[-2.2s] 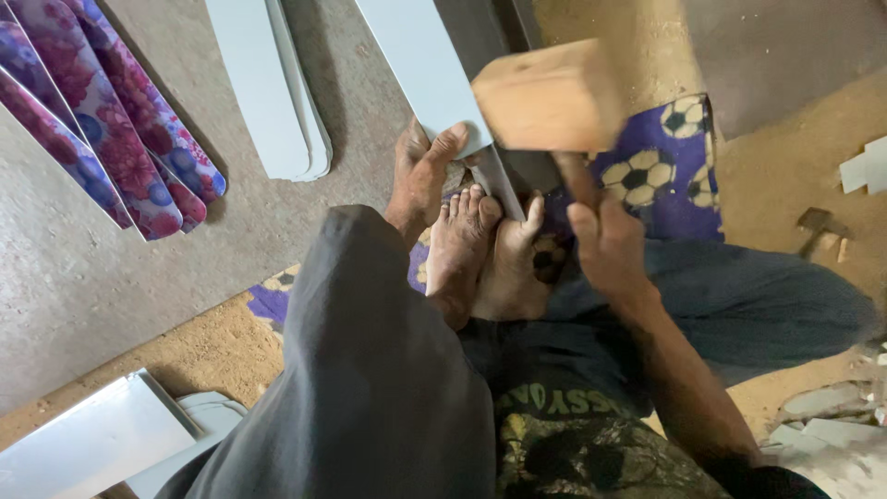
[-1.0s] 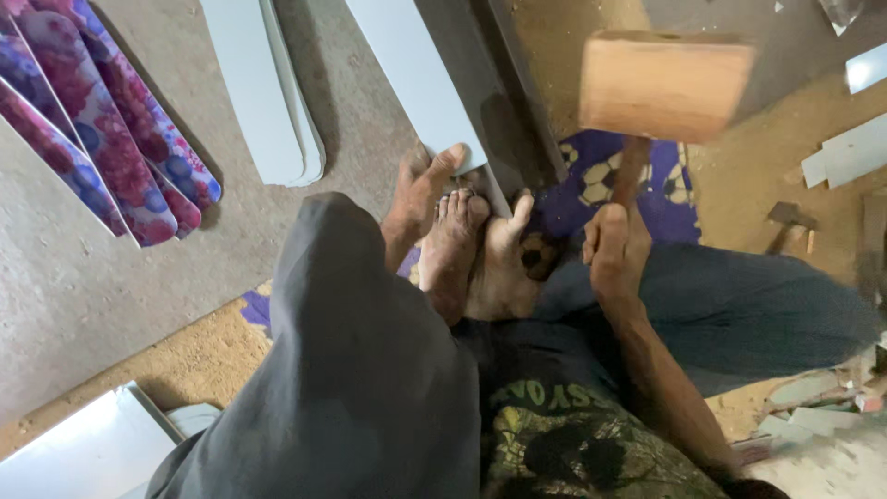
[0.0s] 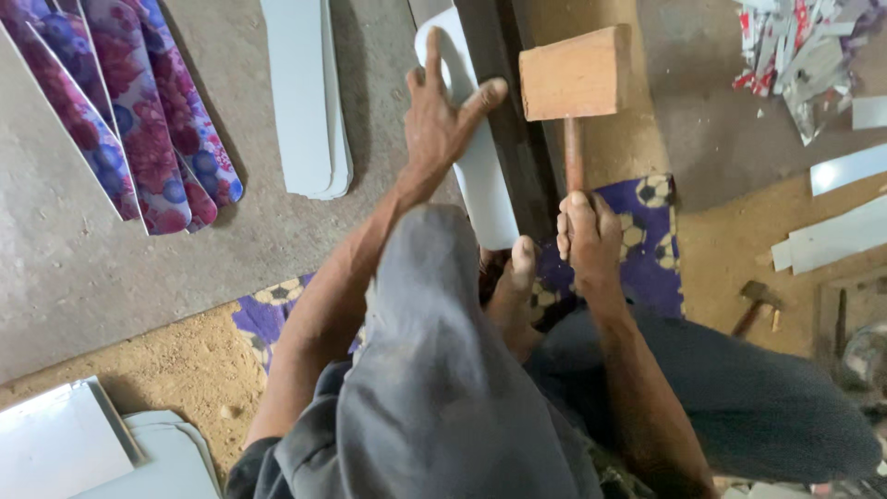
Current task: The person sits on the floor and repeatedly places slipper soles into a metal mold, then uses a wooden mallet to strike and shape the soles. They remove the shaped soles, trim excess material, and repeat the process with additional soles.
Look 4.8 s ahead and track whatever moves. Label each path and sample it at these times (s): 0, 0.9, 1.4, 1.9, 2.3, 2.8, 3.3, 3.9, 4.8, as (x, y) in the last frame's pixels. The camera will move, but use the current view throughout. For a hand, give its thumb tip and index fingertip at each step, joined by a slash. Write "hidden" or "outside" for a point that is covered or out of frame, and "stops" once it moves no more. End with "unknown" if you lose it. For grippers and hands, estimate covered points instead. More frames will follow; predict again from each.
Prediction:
wooden mallet: (572, 79) outside outside outside (862, 73) (684, 138) (826, 153) (531, 67) (542, 116)
white-backed floral strip: (475, 146) (475, 150) (480, 153) (475, 149) (470, 139) (468, 141) (469, 146) (468, 142) (461, 128)
left hand: (499, 92)/(426, 32) (487, 100)/(438, 34) (487, 98)/(437, 33) (490, 94)/(437, 34) (458, 99)/(431, 40) (460, 98)/(434, 39) (471, 112)/(434, 44) (477, 119)/(439, 43) (498, 239)/(472, 171)
right hand: (578, 193)/(564, 217) (594, 98)/(586, 113) (666, 90)/(615, 106) (562, 88)/(548, 126) (715, 177)/(675, 168) (587, 225)/(590, 214) (727, 247)/(683, 238) (552, 170)/(552, 200) (547, 211)/(560, 206)

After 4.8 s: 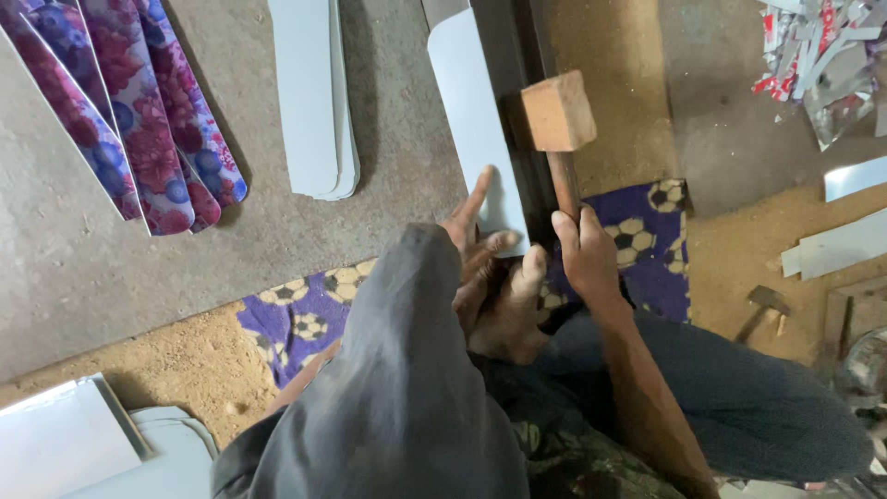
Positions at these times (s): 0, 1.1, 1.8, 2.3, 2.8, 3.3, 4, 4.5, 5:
wooden mallet: (559, 115) (813, 265) (845, 202) (580, 101) (565, 110) (585, 165) (823, 351) (834, 355) (815, 337)
white-backed floral strip: (475, 128) (462, 82) (469, 100) (470, 101) (469, 105) (470, 107) (476, 122) (475, 119) (475, 127)
left hand: (510, 243)/(485, 173) (499, 180)/(467, 101) (509, 196)/(478, 119) (507, 213)/(478, 136) (495, 201)/(444, 158) (484, 178)/(478, 138) (489, 175)/(474, 138) (487, 178)/(481, 145) (487, 175)/(476, 149)
right hand: (561, 215)/(574, 208) (766, 289)/(724, 254) (693, 249)/(651, 246) (596, 202)/(588, 212) (571, 209)/(569, 218) (587, 264)/(584, 271) (845, 384)/(793, 311) (798, 368)/(817, 333) (768, 346)/(736, 317)

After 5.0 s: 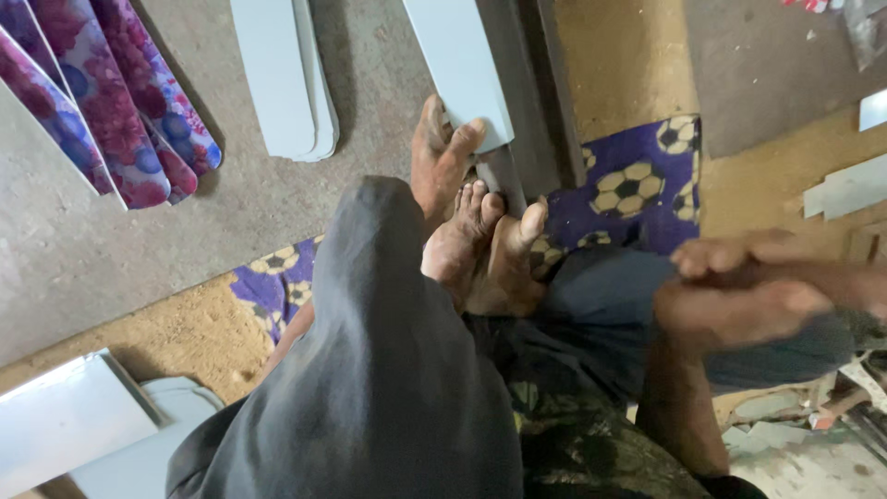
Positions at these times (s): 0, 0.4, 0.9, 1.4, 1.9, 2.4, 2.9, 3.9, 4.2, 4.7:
wooden mallet: (838, 281) (822, 97) (598, 107) (601, 103) (601, 96) outside outside outside outside (870, 226)
white-backed floral strip: (459, 67) (456, 60) (462, 51) (469, 90) (470, 81) (471, 73) (473, 73) (478, 72) (479, 72) (479, 82)
left hand: (474, 121)/(463, 93) (477, 120)/(464, 94) (470, 115)/(483, 90) (496, 171)/(491, 158) (438, 39)/(413, 20) outside outside outside outside outside
right hand: (785, 293)/(751, 264) (662, 228)/(644, 226) (595, 213)/(602, 220) (597, 217)/(590, 234) (598, 216)/(587, 238) (572, 124)/(557, 146) (588, 60)/(587, 91) (605, 120)/(597, 129) (718, 169)/(694, 148) (711, 200)/(695, 171)

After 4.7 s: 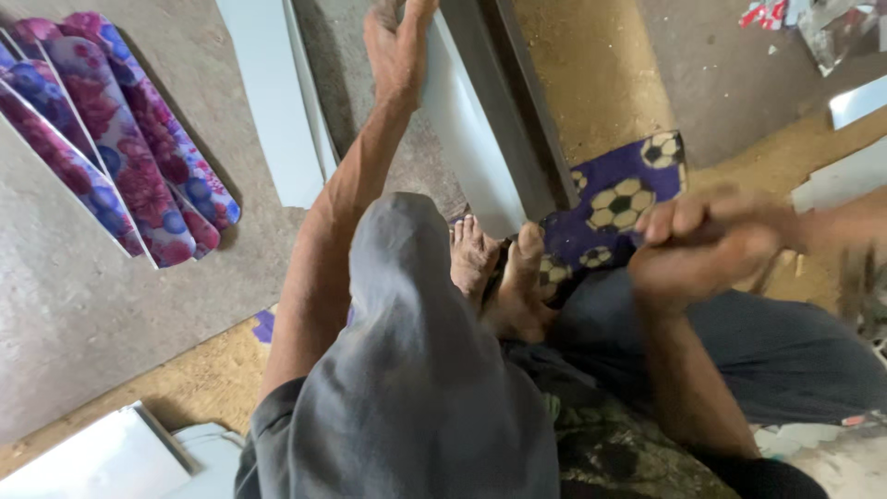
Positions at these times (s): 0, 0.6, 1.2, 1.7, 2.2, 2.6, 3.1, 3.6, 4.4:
wooden mallet: (838, 226) (793, 157) (642, 51) outside (576, 101) (793, 74) outside outside (685, 54)
white-backed floral strip: (468, 125) (467, 120) (465, 116) (464, 118) (465, 120) (465, 119) (466, 117) (468, 118) (427, 66)
left hand: outside/(424, 10) outside/(426, 1) (423, 25)/(407, 1) (426, 21)/outside (428, 21)/outside (447, 65)/(411, 8) (444, 65)/(411, 11) (450, 67)/(414, 7) (487, 178)/(449, 107)
right hand: (692, 214)/(674, 189) (648, 258)/(627, 261) (627, 186)/(607, 206) (621, 122)/(589, 129) (621, 209)/(609, 213) (699, 193)/(646, 184) (662, 96)/(611, 116) (622, 60)/(581, 96) (643, 189)/(620, 190)

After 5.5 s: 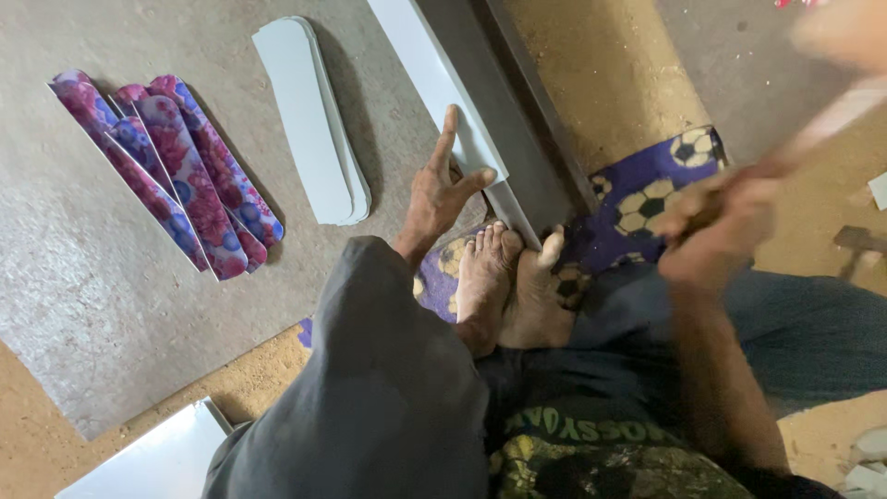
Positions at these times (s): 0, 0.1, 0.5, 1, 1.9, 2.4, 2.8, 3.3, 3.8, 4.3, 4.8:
wooden mallet: (845, 49) (831, 213) (817, 103) (558, 93) (870, 189) (675, 72) outside (507, 1) outside (596, 36) (596, 36)
white-backed floral strip: (434, 76) (437, 82) (434, 72) (434, 72) (436, 76) (455, 104) (456, 104) (453, 102) (457, 103) (487, 95) (468, 103)
white-backed floral strip: hidden hidden hidden hidden hidden hidden hidden hidden hidden (482, 98) (450, 100)
left hand: (495, 175)/(448, 106) (496, 178)/(449, 110) (496, 171)/(441, 99) (494, 177)/(447, 113) (445, 100)/(444, 83) (465, 123)/(470, 120) (464, 124)/(470, 119) (460, 123)/(472, 120) (476, 119)/(426, 94) (455, 122)/(474, 113) (449, 130)/(479, 151)
right hand: (742, 191)/(695, 205) (869, 196)/(788, 182) (725, 146)/(665, 148) (605, 202)/(597, 210) (824, 221)/(758, 212) (708, 179)/(661, 188) (599, 147)/(585, 165) (579, 101)/(565, 131) (604, 93)/(595, 128) (522, 203)/(495, 207) (494, 244)/(476, 226)

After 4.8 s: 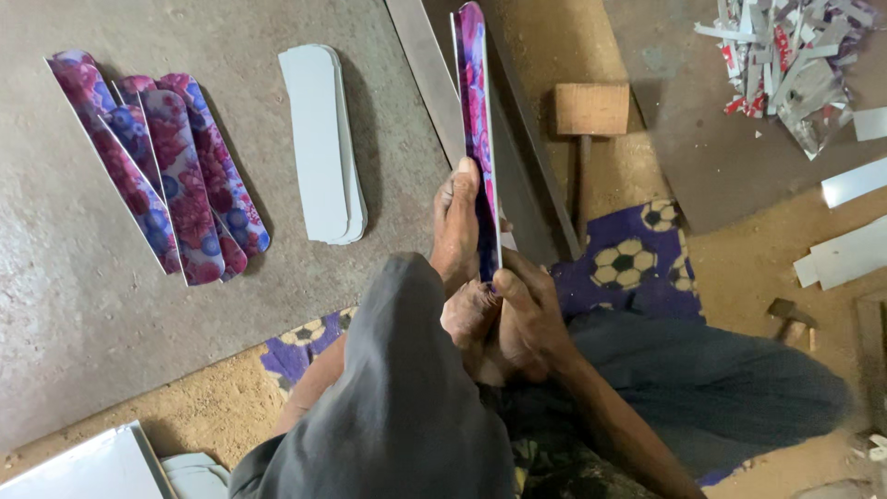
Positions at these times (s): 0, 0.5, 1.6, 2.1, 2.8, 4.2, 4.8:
white-backed floral strip: (484, 146) (483, 178) (380, 147) (440, 110) (463, 131) (478, 126) (473, 128)
white-backed floral strip: (474, 139) (475, 173) (339, 129) (235, 188) stops
left hand: (463, 166)/(485, 190) (467, 174)/(488, 211) (405, 225)/(391, 208) (438, 202)/(434, 197) (444, 112)/(468, 136) (454, 116)/(460, 131) (450, 107)/(463, 134)
right hand: (495, 274)/(474, 257) (495, 283)/(477, 276) (423, 233)/(420, 215) (453, 263)/(456, 212) (494, 227)/(478, 219) (505, 222)/(502, 219) (514, 234)/(506, 227)

